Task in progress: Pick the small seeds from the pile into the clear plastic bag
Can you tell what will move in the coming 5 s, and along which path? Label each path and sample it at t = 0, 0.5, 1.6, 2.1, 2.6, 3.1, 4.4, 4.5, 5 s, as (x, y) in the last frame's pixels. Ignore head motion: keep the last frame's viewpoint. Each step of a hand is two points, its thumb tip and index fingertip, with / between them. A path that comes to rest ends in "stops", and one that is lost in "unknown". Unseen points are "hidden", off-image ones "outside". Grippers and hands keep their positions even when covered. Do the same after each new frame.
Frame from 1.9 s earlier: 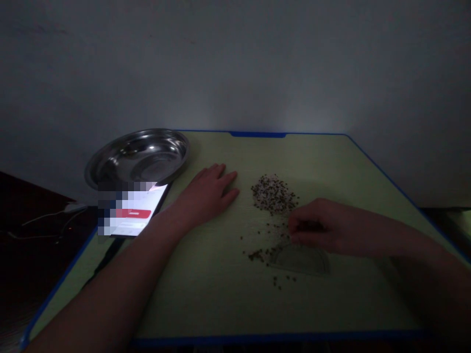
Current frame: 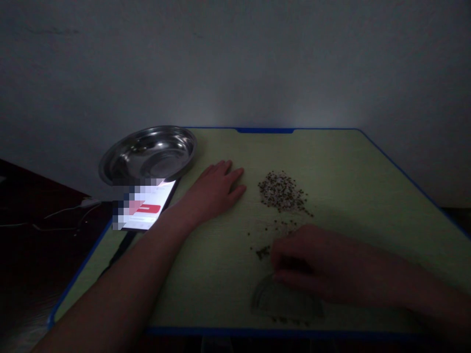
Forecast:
clear plastic protractor: (287, 294) (292, 289) (292, 258) (297, 260) (297, 256) (295, 263) (288, 259) (288, 258) (266, 259)
right hand: (280, 275)/(286, 283) (283, 277)/(291, 285) (284, 238)/(296, 247) (289, 245)/(300, 254) (288, 238)/(301, 246) (286, 245)/(298, 253) (284, 240)/(294, 250) (283, 240)/(293, 250) (263, 244)/(264, 250)

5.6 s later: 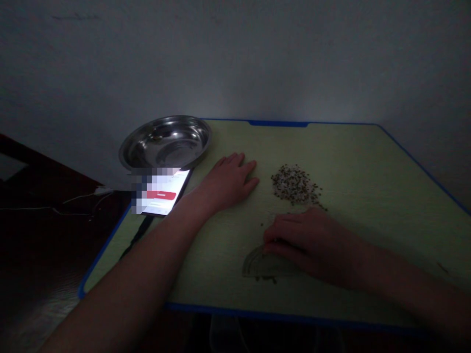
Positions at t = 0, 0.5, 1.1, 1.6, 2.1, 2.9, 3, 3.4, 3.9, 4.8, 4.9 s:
clear plastic protractor: (274, 262) (286, 292) (287, 291) (288, 251) (321, 221) (256, 237) (269, 228) (303, 195) (303, 173) (392, 204) (387, 196)
right hand: (267, 245)/(269, 250) (276, 273)/(282, 279) (279, 270)/(285, 278) (295, 233)/(303, 247) (314, 195)/(304, 196) (271, 235)/(258, 236) (279, 220)/(266, 219) (306, 187)/(295, 188) (308, 160)/(300, 164) (393, 190)/(387, 189) (394, 183)/(387, 182)

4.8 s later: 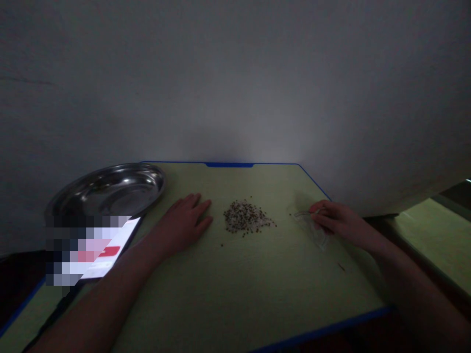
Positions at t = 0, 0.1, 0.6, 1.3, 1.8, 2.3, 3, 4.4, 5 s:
clear plastic protractor: (313, 227) (310, 220) (274, 204) (232, 199) (229, 227) (236, 230) (269, 240) (275, 238) (272, 243)
pile of small dark and white seeds: (247, 218) (247, 218) (247, 218) (247, 218) (238, 226) (238, 232) (242, 225) stops
left hand: (210, 218)/(209, 202) (210, 217)/(209, 202) (209, 218)/(209, 203) (195, 209)/(204, 196) (196, 209)/(207, 200) (200, 212)/(208, 203) stops
right hand: (310, 216)/(309, 215) (310, 210)/(309, 209) (275, 197)/(275, 199) (229, 191)/(227, 193) (223, 224)/(219, 230) (240, 217)/(238, 221) (260, 231)/(260, 237) (269, 229)/(269, 235) (265, 231)/(266, 238)

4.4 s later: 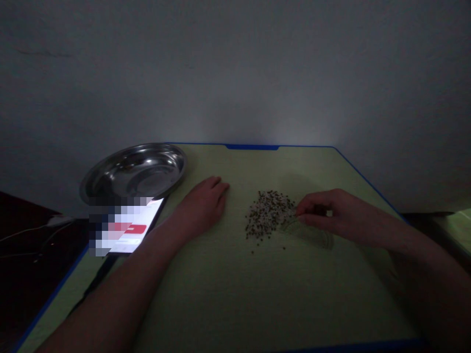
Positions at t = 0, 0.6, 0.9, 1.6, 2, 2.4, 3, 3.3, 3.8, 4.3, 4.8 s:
clear plastic protractor: (307, 230) (302, 235) (300, 233) (296, 237) (293, 237) (287, 238) (273, 250) (272, 252) (283, 264) (269, 311) (273, 333)
right hand: (299, 219)/(299, 225) (293, 221)/(294, 228) (289, 221)/(291, 228) (286, 224)/(286, 231) (284, 223)/(284, 230) (277, 225)/(276, 232) (265, 234)/(264, 241) (262, 237)/(261, 243) (272, 249)/(276, 256) (258, 295)/(261, 300) (259, 323)/(263, 330)

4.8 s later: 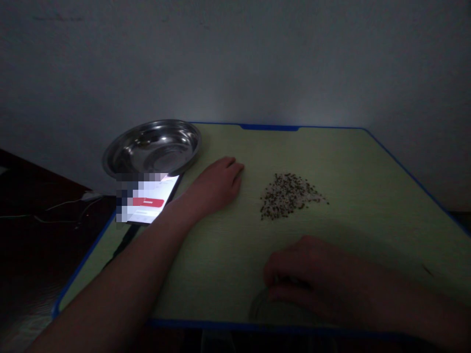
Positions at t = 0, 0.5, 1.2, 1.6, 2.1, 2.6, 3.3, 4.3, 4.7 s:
clear plastic protractor: (286, 306) (305, 212) (293, 209) (292, 212) (297, 219) (307, 225) (315, 230) (319, 239) (320, 246)
right hand: (271, 296)/(275, 303) (300, 193)/(301, 200) (291, 196)/(287, 200) (289, 200)/(286, 204) (291, 205)/(287, 209) (295, 209)/(298, 216) (298, 217)/(306, 222) (300, 226)/(308, 233) (298, 230)/(306, 236)

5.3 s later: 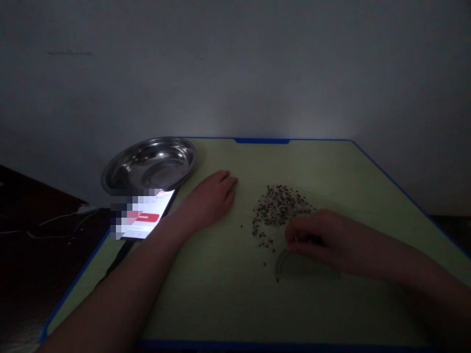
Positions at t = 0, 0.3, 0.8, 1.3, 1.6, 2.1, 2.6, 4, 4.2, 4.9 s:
clear plastic protractor: (307, 262) (303, 258) (310, 252) (322, 241) (315, 243) (309, 242) (300, 244) (283, 322) (285, 321) (289, 297)
right hand: (289, 247)/(297, 254) (285, 242)/(294, 249) (291, 238)/(299, 243) (301, 223)/(309, 230) (294, 230)/(305, 237) (293, 228)/(302, 234) (289, 229)/(297, 236) (269, 306)/(276, 315) (271, 302)/(275, 309) (274, 280)/(281, 288)

